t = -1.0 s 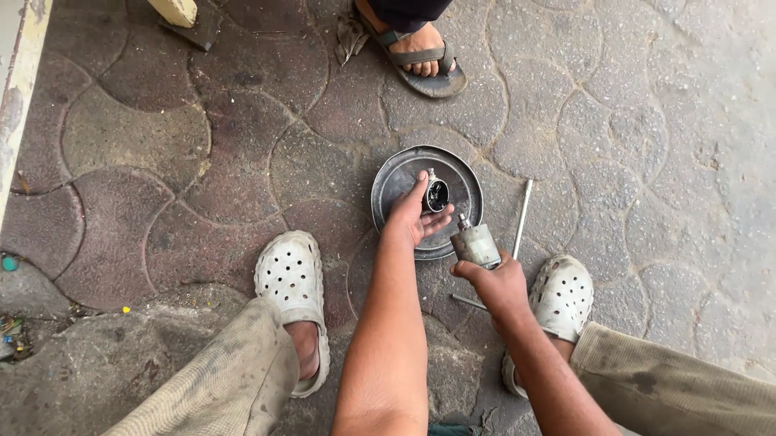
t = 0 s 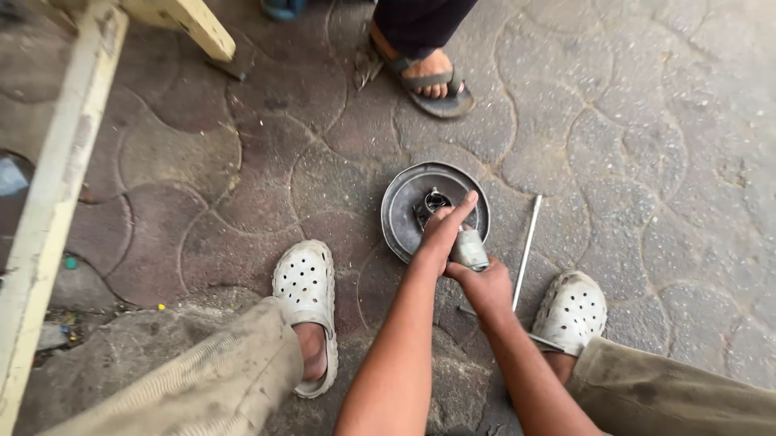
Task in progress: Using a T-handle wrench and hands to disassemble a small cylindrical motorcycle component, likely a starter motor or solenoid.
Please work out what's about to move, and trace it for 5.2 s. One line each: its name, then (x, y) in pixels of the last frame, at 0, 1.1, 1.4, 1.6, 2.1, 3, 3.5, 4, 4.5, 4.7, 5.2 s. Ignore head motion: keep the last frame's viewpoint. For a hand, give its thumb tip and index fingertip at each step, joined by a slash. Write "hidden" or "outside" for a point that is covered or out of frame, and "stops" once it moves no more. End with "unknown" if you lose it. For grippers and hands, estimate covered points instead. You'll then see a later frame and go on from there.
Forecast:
cylindrical metal starter motor body: (470, 249) (458, 276) (454, 276) (456, 276) (456, 278) (453, 272) (468, 263) (457, 259) stops
left hand: (469, 200)/(464, 211) (458, 233)/(456, 243) (456, 231)/(456, 241) (457, 233)/(453, 240) (453, 233)/(447, 236) (464, 235)/(459, 241) (465, 231)/(468, 239) (459, 215)/(452, 222) (466, 218)/(458, 225) stops
right hand: (450, 271)/(470, 264) (470, 306)/(471, 313) (467, 306)/(469, 310) (467, 310)/(468, 313) (468, 311)/(468, 320) (471, 301)/(468, 316) (491, 279)/(490, 303) (475, 292)/(476, 315) (476, 295)/(480, 303) (480, 289)/(477, 305) (478, 287)/(470, 305)

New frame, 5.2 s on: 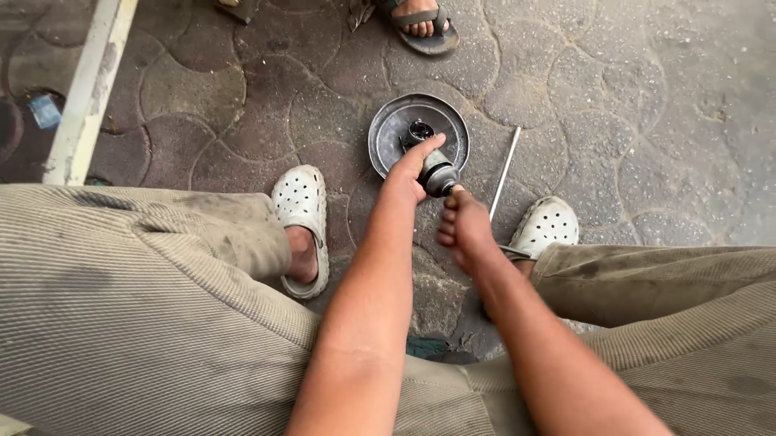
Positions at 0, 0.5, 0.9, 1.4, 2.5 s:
left hand: (445, 134)/(443, 147) (441, 134)/(442, 148) (437, 140)/(441, 154) (437, 129)/(442, 141) (454, 149)/(457, 162)
right hand: (453, 185)/(450, 207) (444, 187)/(451, 204) (446, 188)/(444, 211) (446, 177)/(441, 199) (431, 176)/(448, 197)

